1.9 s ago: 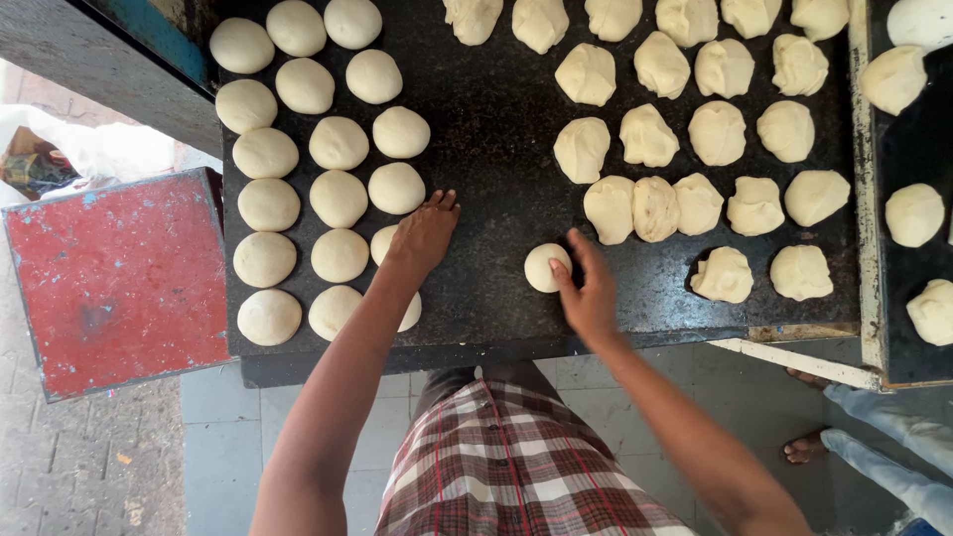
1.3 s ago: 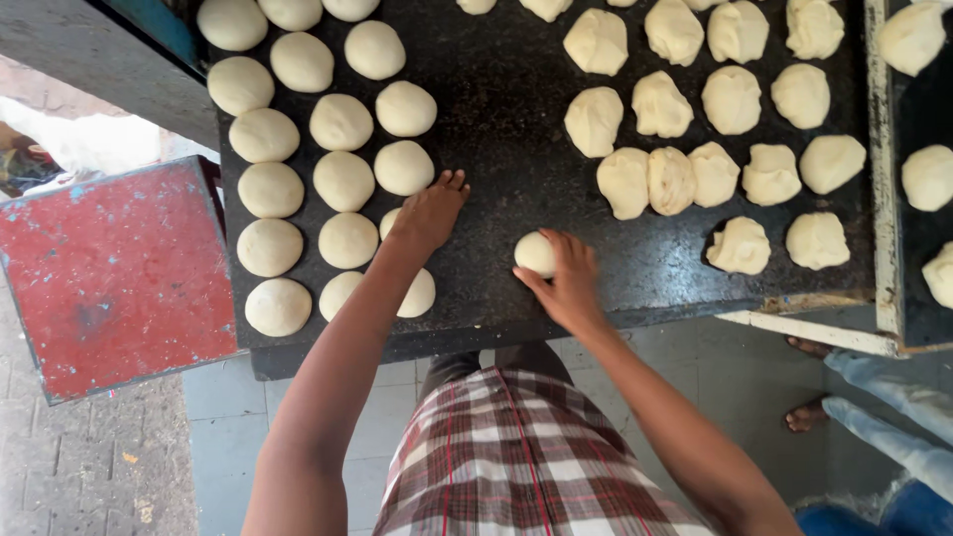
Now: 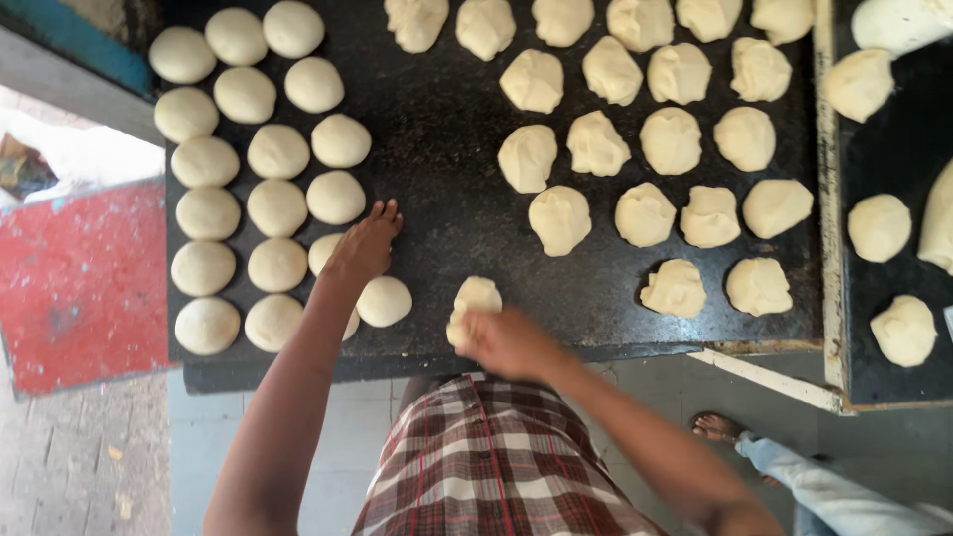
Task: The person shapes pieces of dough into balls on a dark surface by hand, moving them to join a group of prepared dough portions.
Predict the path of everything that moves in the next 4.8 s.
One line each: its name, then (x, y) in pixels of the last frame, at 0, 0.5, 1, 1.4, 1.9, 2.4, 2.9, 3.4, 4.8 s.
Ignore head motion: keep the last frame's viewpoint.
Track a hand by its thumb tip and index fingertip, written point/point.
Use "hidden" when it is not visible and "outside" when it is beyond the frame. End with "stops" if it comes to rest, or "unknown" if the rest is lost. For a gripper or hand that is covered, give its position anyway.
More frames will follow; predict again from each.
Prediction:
dough piece: (475, 310) (475, 321) (480, 280) (464, 299) (452, 288) (496, 279) (463, 205) (472, 245) (400, 237)
dough piece: (560, 219) (560, 219) (560, 219) (560, 219) (560, 219) (560, 219) (560, 219) (560, 219) (527, 271)
left hand: (378, 249)/(399, 215) (408, 285)/(402, 254) (414, 320)/(423, 285) (418, 295)/(412, 250) (393, 249)/(403, 231) (397, 252)/(410, 228) (395, 252)/(416, 232) (360, 251)/(367, 225) (509, 191)/(525, 129)
right hand: (474, 337)/(471, 322) (453, 316)/(468, 299) (480, 271)/(477, 261) (447, 299)/(465, 278) (442, 262)/(452, 260) (472, 276)/(501, 259) (432, 205)/(451, 187) (452, 251)/(475, 221) (523, 276)/(526, 266)

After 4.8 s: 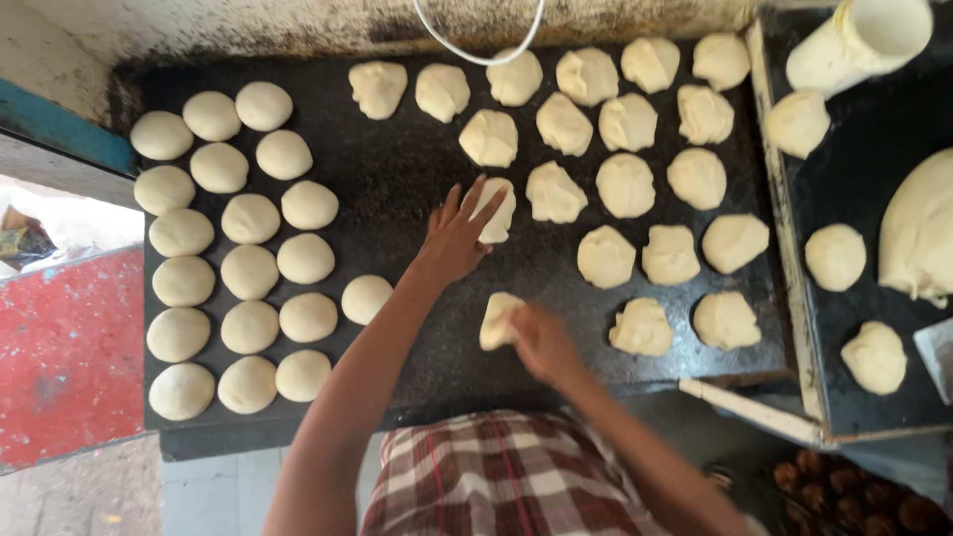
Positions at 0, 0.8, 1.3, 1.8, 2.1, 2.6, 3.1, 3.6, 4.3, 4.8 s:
dough piece: (502, 320) (500, 329) (489, 351) (508, 273) (503, 304) (474, 261) (508, 285) (374, 213) stops
dough piece: (494, 208) (508, 187) (508, 187) (508, 187) (508, 187) (508, 187) (508, 187) (495, 175) (460, 274) (491, 282)
left hand: (481, 244)/(493, 187) (455, 272)/(455, 244) (433, 308)/(449, 270) (428, 300)/(448, 272) (426, 306)/(449, 275) (429, 323)/(443, 282) (434, 318)/(443, 281) (421, 296)/(421, 275) (449, 330)/(449, 315) (455, 328)/(456, 322)
right hand: (498, 326)/(500, 316) (487, 358)/(502, 339) (473, 342)/(484, 327) (506, 267)/(518, 265) (489, 313)/(505, 287) (453, 256)/(464, 241) (496, 297)/(515, 259) (445, 170)/(464, 147) (444, 274)/(459, 252) (482, 280)/(493, 280)

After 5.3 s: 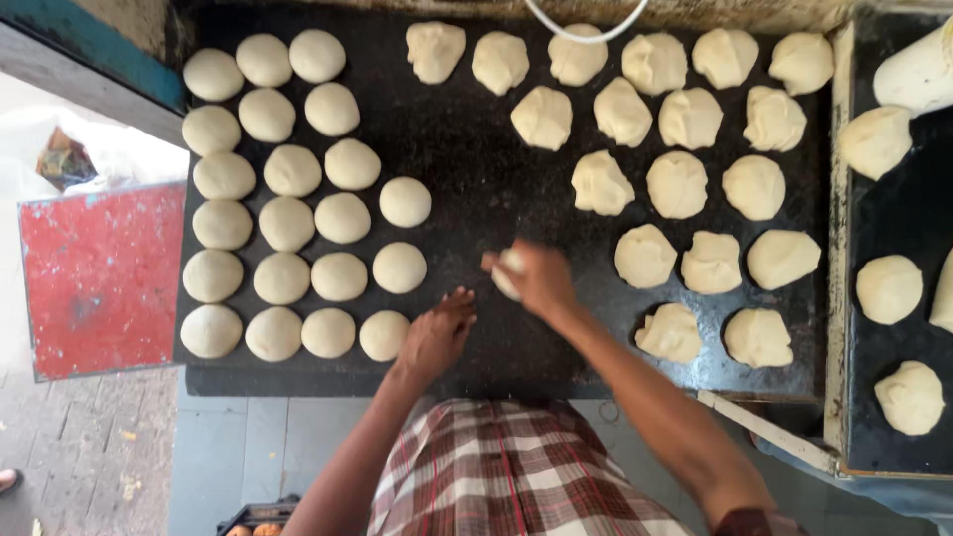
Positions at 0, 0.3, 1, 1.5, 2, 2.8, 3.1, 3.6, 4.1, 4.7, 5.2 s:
dough piece: (509, 274) (506, 293) (541, 275) (479, 260) (482, 234) (391, 169) (384, 148) (384, 148) (399, 149) (371, 143) (371, 143)
dough piece: (435, 49) (435, 49) (435, 49) (435, 49) (435, 49) (435, 49) (431, 54) (507, 254) (569, 195) (457, 273) (471, 289)
left hand: (467, 327)/(469, 321) (464, 330)/(469, 319) (467, 334)/(472, 323) (466, 337)/(472, 327) (467, 340)/(471, 331) (470, 340)/(476, 320) (464, 347)/(470, 326) (452, 319)/(458, 302) (412, 163)/(407, 134) (406, 247)/(400, 210) (433, 321)/(437, 285)
right hand: (486, 271)/(508, 266) (485, 317)/(498, 302) (536, 262)/(554, 247) (452, 263)/(465, 248) (463, 224)/(477, 207) (387, 144)/(407, 134) (419, 52)/(456, 31) (497, 289)/(480, 260) (519, 201)/(537, 198) (436, 279)/(457, 257) (441, 326)/(458, 304)

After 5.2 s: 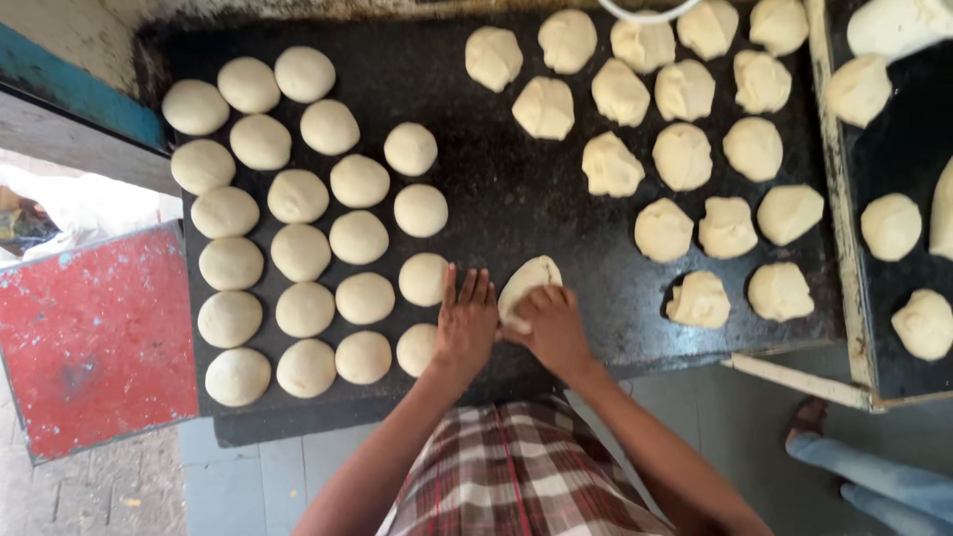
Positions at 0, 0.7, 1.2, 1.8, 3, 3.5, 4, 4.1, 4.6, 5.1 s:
dough piece: (530, 290) (577, 281) (525, 274) (388, 99) (382, 118) stops
dough piece: (493, 58) (493, 58) (493, 58) (493, 58) (625, 190) (526, 277) (604, 267) (544, 295) (549, 311) (534, 285)
right hand: (504, 331)/(519, 307) (577, 266)/(590, 251) (516, 268)/(523, 250) (386, 126)/(400, 82) (576, 233)/(592, 219) (514, 272)/(519, 244) (578, 301)/(592, 277) (539, 314)/(549, 301) (527, 302)/(539, 285) (534, 269)/(532, 267)

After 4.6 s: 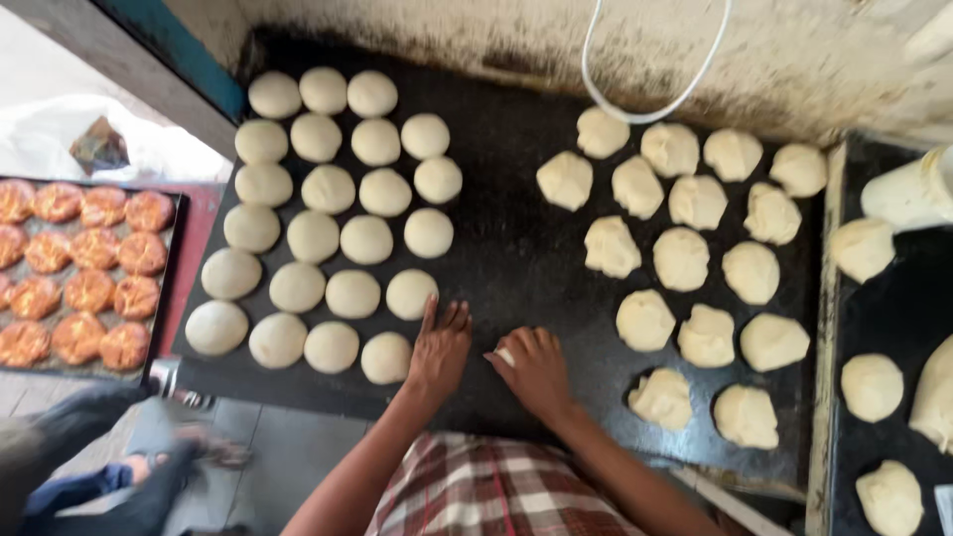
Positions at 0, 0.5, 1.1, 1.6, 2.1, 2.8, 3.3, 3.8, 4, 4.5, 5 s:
dough piece: (508, 356) (503, 328) (536, 338) (510, 327) (437, 81) (420, 101) stops
dough piece: (564, 180) (564, 180) (564, 180) (564, 180) (564, 180) (525, 316) (579, 257) (516, 330) (509, 341) (521, 307) (549, 353)
right hand: (490, 341)/(507, 329) (505, 313)/(507, 312) (534, 329)/(549, 310) (498, 330)/(514, 309) (424, 119)/(445, 77) (507, 346)/(511, 327) (537, 281)/(571, 272) (509, 317)/(527, 301) (496, 340)/(508, 336) (517, 307)/(532, 280) (526, 352)/(550, 351)

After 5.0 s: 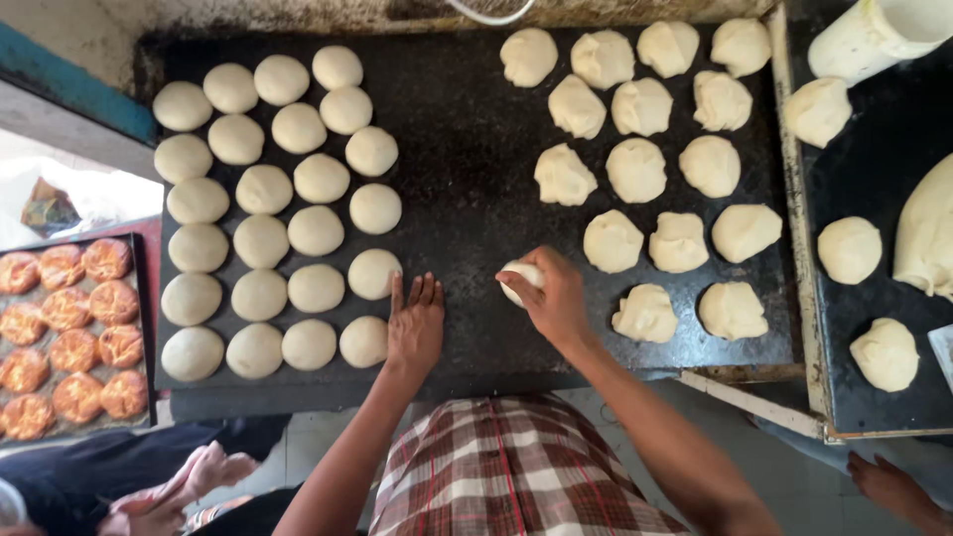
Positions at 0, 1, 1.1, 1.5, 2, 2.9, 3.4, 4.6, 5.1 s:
dough piece: (521, 283) (502, 279) (482, 245) (526, 268) (456, 320) (455, 330) stops
dough piece: (645, 313) (645, 313) (645, 313) (645, 313) (645, 313) (536, 288) (594, 342) (540, 301) (567, 244)
dough piece: (612, 241) (612, 241) (612, 241) (612, 241) (612, 241) (612, 241) (643, 252) (510, 151) (510, 151)
left hand: (428, 308)/(435, 277) (438, 297)/(450, 256) (437, 296)/(450, 253) (435, 290)/(447, 254) (428, 269)/(447, 255) (472, 314)/(459, 265) (621, 275)/(641, 243) (497, 251)/(495, 208) (500, 253)/(499, 212)
right hand: (499, 286)/(525, 281) (486, 268)/(498, 251) (452, 232)/(461, 233) (518, 273)/(531, 252) (434, 325)/(461, 301) (519, 305)/(539, 282) (588, 353)/(599, 354) (536, 294)/(547, 284) (549, 228)/(563, 223)

